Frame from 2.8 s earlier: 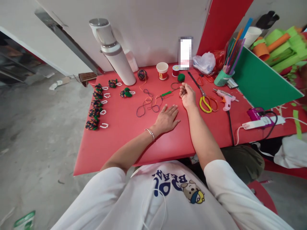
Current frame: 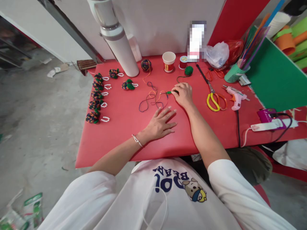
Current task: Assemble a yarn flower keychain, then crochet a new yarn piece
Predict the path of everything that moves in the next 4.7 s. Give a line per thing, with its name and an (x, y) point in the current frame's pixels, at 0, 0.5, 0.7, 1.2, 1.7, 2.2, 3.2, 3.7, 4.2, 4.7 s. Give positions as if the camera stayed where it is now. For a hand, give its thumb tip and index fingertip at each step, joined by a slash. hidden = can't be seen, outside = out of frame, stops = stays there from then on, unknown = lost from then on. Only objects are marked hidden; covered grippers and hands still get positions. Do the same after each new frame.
green-handled crochet hook: (171, 93) (171, 94) (171, 94) (170, 94) (167, 89) (165, 87) (169, 90) (167, 89) (174, 93) (177, 89)
multicolored yarn strand with crochet piece: (154, 99) (163, 99) (163, 99) (165, 98) (161, 98) (160, 97) (160, 99) (159, 99) (165, 99) (168, 97)
left hand: (174, 131)/(176, 125) (160, 95)/(162, 92) (160, 93)/(160, 87) (166, 94)/(166, 95) (160, 90)/(161, 92) (159, 88)/(159, 91) (163, 91)/(162, 92) (160, 89)/(160, 90) (169, 97)/(167, 91) (167, 93)/(165, 92)
right hand: (172, 91)/(171, 92) (171, 91)/(172, 93) (171, 92)/(172, 93) (169, 93)/(169, 92) (182, 86)/(181, 80) (175, 93)/(175, 92) unknown

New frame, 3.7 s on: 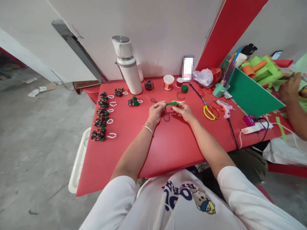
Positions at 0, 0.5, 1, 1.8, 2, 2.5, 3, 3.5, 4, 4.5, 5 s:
green-handled crochet hook: (172, 103) (178, 106) (180, 103) (178, 104) (178, 104) (179, 106) (182, 110) (182, 110) (181, 110) (183, 111) (192, 107)
multicolored yarn strand with crochet piece: (166, 112) (170, 113) (171, 111) (172, 111) (173, 112) (171, 112) (172, 110) (172, 110) (172, 110) (172, 110) (176, 105)
left hand: (166, 104)/(164, 105) (175, 110)/(171, 105) (173, 107)/(170, 106) (173, 105)/(171, 103) (175, 105)/(172, 103) (172, 104)/(169, 102) (175, 107)/(171, 102) (174, 106)/(171, 102) (174, 106)/(170, 102) (175, 103)/(170, 100) (179, 103)/(177, 98)
right hand: (174, 108)/(173, 102) (178, 104)/(173, 105) (182, 99)/(174, 101) (183, 98)/(175, 102) (182, 99)/(174, 103) (181, 103)/(174, 103) (175, 108)/(174, 108) (176, 108)/(172, 106) (175, 108)/(172, 106) (176, 108)/(172, 107) (183, 105)/(181, 102)

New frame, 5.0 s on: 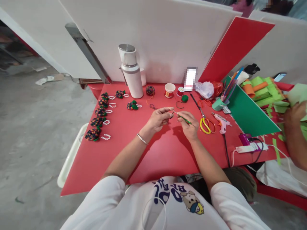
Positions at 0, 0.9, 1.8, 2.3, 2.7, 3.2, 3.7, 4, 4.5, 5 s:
green-handled crochet hook: (186, 121) (192, 127) (201, 125) (194, 128) (188, 133) (198, 129) (200, 127) (192, 130) (195, 132) (204, 128)
multicolored yarn strand with crochet piece: (172, 116) (174, 121) (173, 122) (176, 121) (178, 119) (176, 122) (176, 124) (178, 120) (178, 123) (175, 125)
left hand: (174, 116)/(173, 110) (177, 121)/(178, 113) (175, 125)/(178, 117) (182, 123)/(180, 115) (182, 119)/(178, 111) (178, 124)/(179, 117) (179, 126)/(181, 117) (182, 122)/(180, 111) (181, 124)/(182, 115) (177, 126)/(180, 118)
right hand: (178, 118)/(177, 114) (181, 123)/(180, 118) (189, 124)/(185, 122) (185, 124)/(181, 121) (180, 126)/(179, 121) (187, 128)/(183, 124) (191, 127)/(186, 124) (183, 125)/(180, 121) (185, 128)/(182, 123) (193, 127)/(189, 124)

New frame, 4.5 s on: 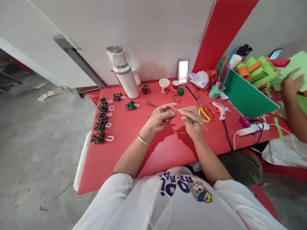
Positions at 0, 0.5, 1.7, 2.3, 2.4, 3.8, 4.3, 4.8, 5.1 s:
green-handled crochet hook: (191, 120) (199, 114) (185, 126) (195, 118) (197, 118) (199, 117) (189, 122) (195, 119) (201, 116)
multicolored yarn strand with crochet piece: (175, 114) (171, 116) (175, 115) (171, 117) (170, 117) (168, 118) (176, 116) (173, 118) (170, 118)
right hand: (181, 118)/(178, 113) (188, 115)/(185, 113) (176, 119)/(175, 115) (184, 119)/(181, 115) (186, 118)/(183, 115) (188, 116)/(185, 115) (179, 117)/(177, 113) (184, 118)/(181, 114) (190, 115)/(187, 114)

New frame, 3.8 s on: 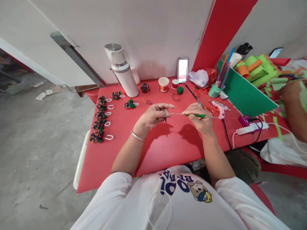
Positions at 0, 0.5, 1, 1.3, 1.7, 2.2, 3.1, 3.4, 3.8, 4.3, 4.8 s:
green-handled crochet hook: (198, 116) (188, 121) (194, 118) (200, 114) (191, 117) (189, 120) (193, 119) (197, 118) (190, 117) (189, 122) (200, 117)
multicolored yarn strand with crochet piece: (167, 117) (175, 115) (172, 117) (169, 117) (175, 117) (176, 117) (171, 118) (169, 119) (174, 119) (175, 118) (171, 120)
left hand: (171, 116)/(173, 109) (179, 113)/(176, 102) (176, 117)/(178, 108) (172, 116)/(175, 109) (180, 118)/(180, 107) (181, 112)/(177, 104) (176, 115)/(176, 107) (174, 115)/(174, 108) (178, 116)/(177, 104) (178, 114)/(178, 103) (175, 118)/(177, 110)
right hand: (187, 115)/(184, 114) (178, 116)/(176, 112) (183, 116)/(180, 112) (189, 114)/(186, 112) (183, 116)/(178, 113) (180, 117)/(176, 114) (182, 120)/(179, 115) (186, 118)/(183, 115) (182, 116)/(179, 113) (179, 118)/(177, 113) (190, 116)/(187, 114)

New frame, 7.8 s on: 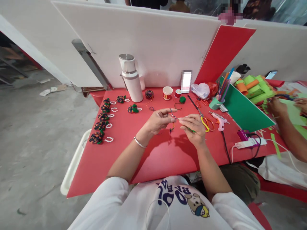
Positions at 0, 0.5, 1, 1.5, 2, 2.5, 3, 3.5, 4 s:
green-handled crochet hook: (190, 130) (198, 127) (185, 130) (198, 126) (191, 125) (187, 130) (187, 132) (199, 126) (187, 130)
right hand: (180, 126)/(178, 121) (187, 125)/(184, 123) (179, 123)/(177, 119) (187, 124)/(184, 122) (183, 123)/(179, 119) (180, 124)/(177, 121) (179, 126)/(176, 121) (188, 124)/(184, 123) (179, 124)/(177, 119)

